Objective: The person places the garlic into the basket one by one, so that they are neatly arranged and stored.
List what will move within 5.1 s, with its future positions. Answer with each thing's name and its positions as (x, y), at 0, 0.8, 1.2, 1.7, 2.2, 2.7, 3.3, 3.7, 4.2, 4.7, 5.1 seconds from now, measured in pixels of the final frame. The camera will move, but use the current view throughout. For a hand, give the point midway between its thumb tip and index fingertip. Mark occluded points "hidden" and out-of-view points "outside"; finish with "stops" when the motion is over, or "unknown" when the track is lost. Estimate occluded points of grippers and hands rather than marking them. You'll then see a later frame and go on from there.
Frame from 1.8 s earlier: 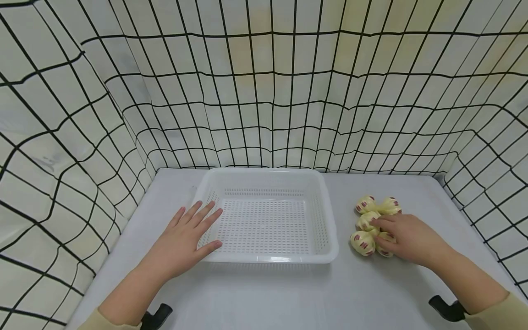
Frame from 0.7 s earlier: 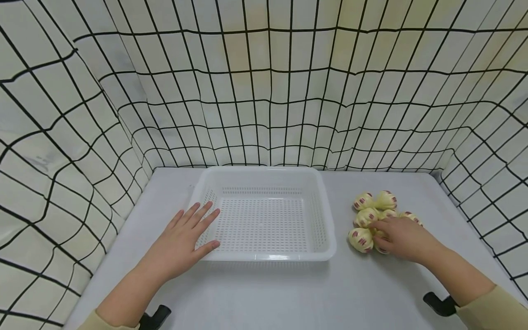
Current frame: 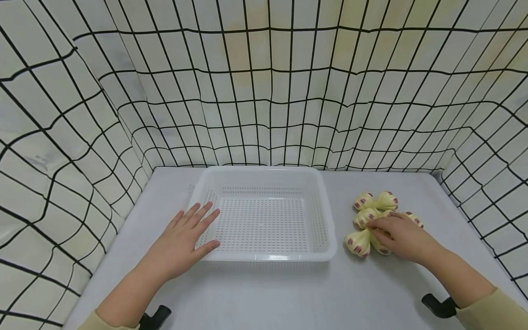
pale yellow garlic bulb: (357, 243) (343, 260) (343, 260) (343, 260) (342, 260) (343, 255) (350, 225) (346, 202) (316, 190) (296, 185) (296, 193)
right hand: (359, 229) (348, 237) (340, 241) (327, 246) (326, 247) (334, 245) (346, 215) (341, 192) (311, 180) (291, 180) (287, 188)

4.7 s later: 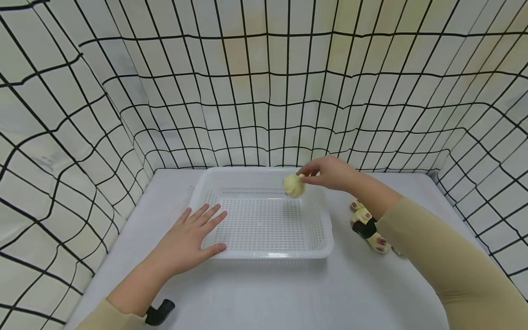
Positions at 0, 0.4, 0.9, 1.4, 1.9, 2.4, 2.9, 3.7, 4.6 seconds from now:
pale yellow garlic bulb: (294, 185) (294, 193) (296, 199) (295, 200) stops
right hand: (289, 180) (285, 188) (287, 190) (286, 190) (288, 184) (295, 180) (319, 189) (361, 223) (362, 238)

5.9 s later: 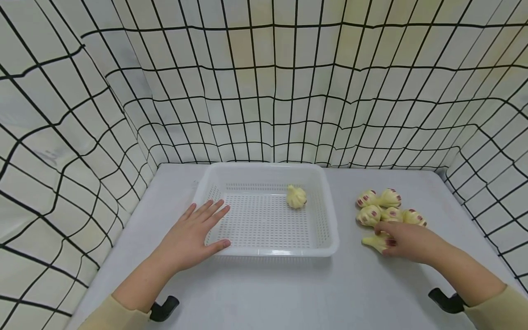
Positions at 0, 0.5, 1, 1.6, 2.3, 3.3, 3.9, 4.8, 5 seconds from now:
pale yellow garlic bulb: (380, 243) (374, 242) (370, 241) (370, 240) (371, 240) (370, 239) (369, 211) (310, 179) (297, 178)
right hand: (366, 245) (359, 240) (358, 237) (361, 233) (356, 227) (363, 226) (364, 200) (304, 168) (291, 167)

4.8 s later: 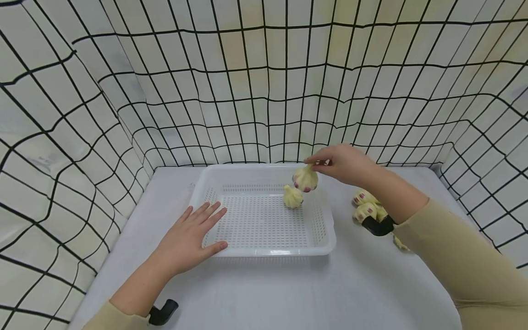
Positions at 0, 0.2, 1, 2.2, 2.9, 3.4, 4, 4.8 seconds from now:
pale yellow garlic bulb: (305, 179) (293, 178) (268, 189) (278, 197) stops
right hand: (299, 168) (286, 167) (256, 178) (267, 189) (268, 188) (266, 178) (289, 172) (347, 200)

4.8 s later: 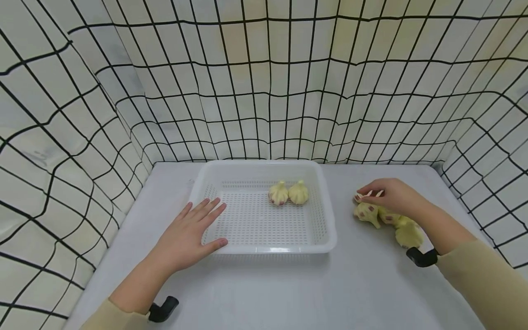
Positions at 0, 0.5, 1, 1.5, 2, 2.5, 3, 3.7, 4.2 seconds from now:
pale yellow garlic bulb: (366, 212) (366, 212) (366, 212) (363, 216) (361, 221) (362, 222) (361, 224) (357, 227) (357, 224)
right hand: (349, 197) (357, 203) (355, 209) (352, 212) (350, 217) (350, 218) (349, 223) (343, 222) (344, 220)

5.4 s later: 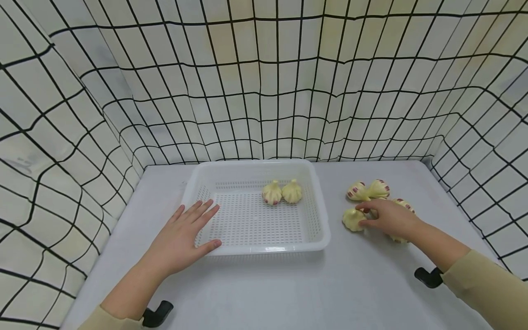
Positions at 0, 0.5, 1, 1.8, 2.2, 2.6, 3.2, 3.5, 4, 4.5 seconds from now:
pale yellow garlic bulb: (354, 219) (354, 219) (354, 219) (354, 216) (356, 197) (342, 183) (301, 165) (282, 167) (257, 168) (248, 181)
right hand: (346, 217) (347, 212) (342, 214) (344, 212) (346, 191) (333, 175) (291, 156) (270, 158) (245, 158) (235, 173)

